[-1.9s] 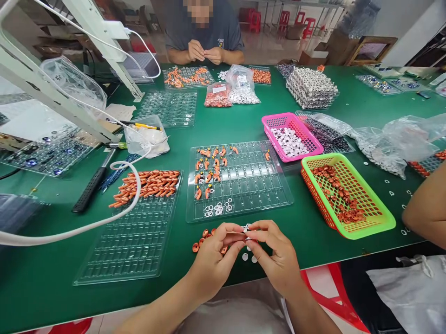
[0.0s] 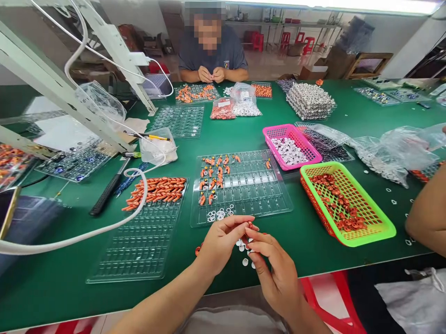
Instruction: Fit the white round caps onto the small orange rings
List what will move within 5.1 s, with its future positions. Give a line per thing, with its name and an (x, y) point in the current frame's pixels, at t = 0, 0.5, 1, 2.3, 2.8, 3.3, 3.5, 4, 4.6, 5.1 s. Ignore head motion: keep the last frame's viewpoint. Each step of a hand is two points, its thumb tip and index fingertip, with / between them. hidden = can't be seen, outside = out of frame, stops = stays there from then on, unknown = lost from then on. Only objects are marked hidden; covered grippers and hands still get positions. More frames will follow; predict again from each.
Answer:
curved orange plastic piece: (249, 247) (252, 246) (258, 243) (253, 242) (251, 241) (250, 244) (250, 246) (249, 253) (251, 256) (250, 262)
small round orange shell: (249, 225) (247, 232) (244, 236) hidden hidden hidden hidden hidden hidden hidden
left hand: (251, 224)/(255, 221) (248, 239)/(255, 225) (249, 242)/(251, 235) (251, 248)/(256, 241) (248, 245)/(254, 240) (248, 246)/(255, 242) (247, 248)/(256, 244) (246, 253)/(258, 251) (246, 257)/(257, 247) (245, 259)/(261, 249)
right hand: (255, 257)/(247, 249) (258, 257)/(251, 252) (264, 243)/(256, 245) (255, 241)/(257, 248) (255, 240)/(256, 248) (252, 243)/(254, 248) (251, 245)/(254, 248) (250, 250)/(250, 253) (254, 250)/(248, 259) (252, 255)/(251, 272)

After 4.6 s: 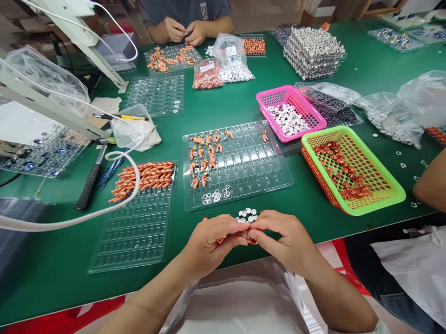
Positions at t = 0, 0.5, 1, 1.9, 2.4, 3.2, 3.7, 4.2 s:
curved orange plastic piece: (249, 238) (248, 243) (248, 255) (250, 224) (253, 223) (248, 222) (248, 225) (248, 220)
left hand: (244, 239)/(255, 228) (243, 240)/(259, 229) (242, 251)/(253, 238) (242, 223)/(245, 215) (247, 217)/(247, 216) (246, 218)/(247, 217) (240, 224)/(245, 223) (236, 221)/(247, 217)
right hand: (252, 231)/(246, 240) (250, 235)/(250, 252) (248, 247)/(245, 257) (249, 234)/(247, 217) (255, 224)/(249, 219) (254, 227)/(253, 208) (253, 230)/(249, 220) (254, 223)/(252, 221)

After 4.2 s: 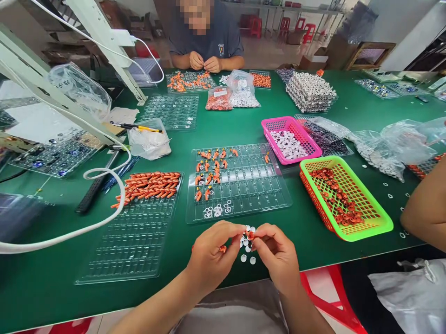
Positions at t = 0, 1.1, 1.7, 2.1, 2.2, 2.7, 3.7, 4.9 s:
curved orange plastic piece: (250, 237) (249, 242) (248, 248) (248, 247) (247, 247) (253, 240) (260, 235) (254, 233)
left hand: (239, 237)/(250, 234) (245, 247)/(256, 241) (239, 246)/(250, 244) (242, 239)/(253, 240) (244, 240)/(253, 240) (257, 249)/(256, 237) (263, 236)/(260, 233) (255, 234)/(257, 231)
right hand: (255, 240)/(253, 239) (254, 246)/(249, 240) (255, 242)/(249, 244) (252, 247)/(249, 246) (253, 249)/(250, 248) (257, 247)/(253, 247) (266, 244)/(259, 241) (261, 241)/(256, 240)

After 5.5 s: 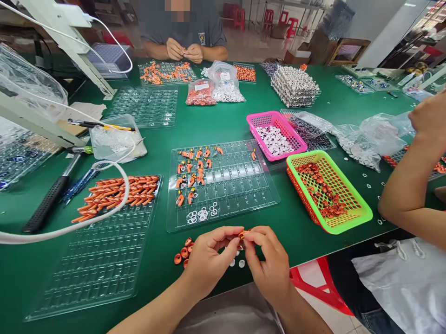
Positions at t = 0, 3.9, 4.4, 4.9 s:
right hand: (249, 243)/(243, 239) (345, 160)/(337, 152) unknown

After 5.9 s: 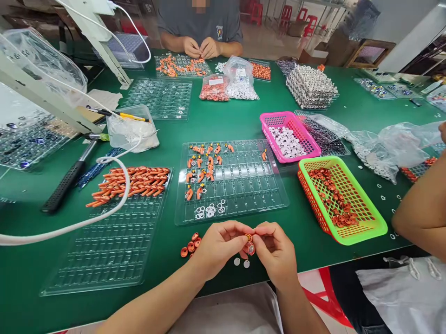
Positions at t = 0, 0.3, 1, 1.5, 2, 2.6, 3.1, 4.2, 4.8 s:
left hand: (255, 239)/(257, 235) (252, 242)/(254, 236) (247, 243)/(257, 243) (249, 238)/(253, 235) (247, 241)/(249, 237) (243, 240)/(250, 234) (241, 239)/(249, 233) (239, 243)/(251, 238) (237, 246)/(254, 230)
right hand: (255, 236)/(256, 235) (254, 238)/(254, 235) (252, 245)/(256, 240) (249, 237)/(250, 235) (251, 261)/(242, 255) (253, 248)/(252, 249) (252, 244)/(250, 240) (250, 247)/(248, 243) (250, 248)/(247, 241)

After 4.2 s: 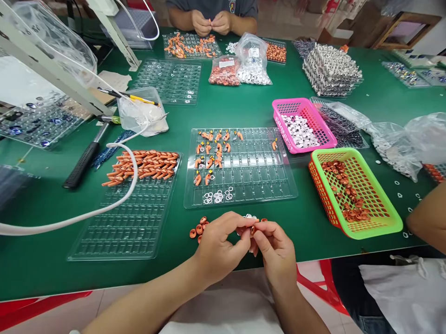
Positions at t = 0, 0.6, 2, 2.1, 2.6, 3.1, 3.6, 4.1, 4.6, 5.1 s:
curved orange plastic piece: (253, 231) (252, 227) (251, 243) (251, 243) (252, 241) (251, 243) (249, 244) stops
left hand: (247, 229)/(258, 225) (244, 231)/(262, 217) (242, 242)/(254, 243) (242, 241)/(254, 244) (240, 243)/(252, 244) (240, 245)/(254, 245) (239, 247)/(251, 245) (237, 248)/(249, 247) (236, 251)/(250, 247) (235, 251)/(252, 246)
right hand: (256, 234)/(254, 230) (257, 235)/(253, 228) (255, 244)/(253, 237) (256, 244)/(253, 236) (256, 243)/(254, 236) (256, 246)/(255, 239) (253, 248)/(252, 241) stops

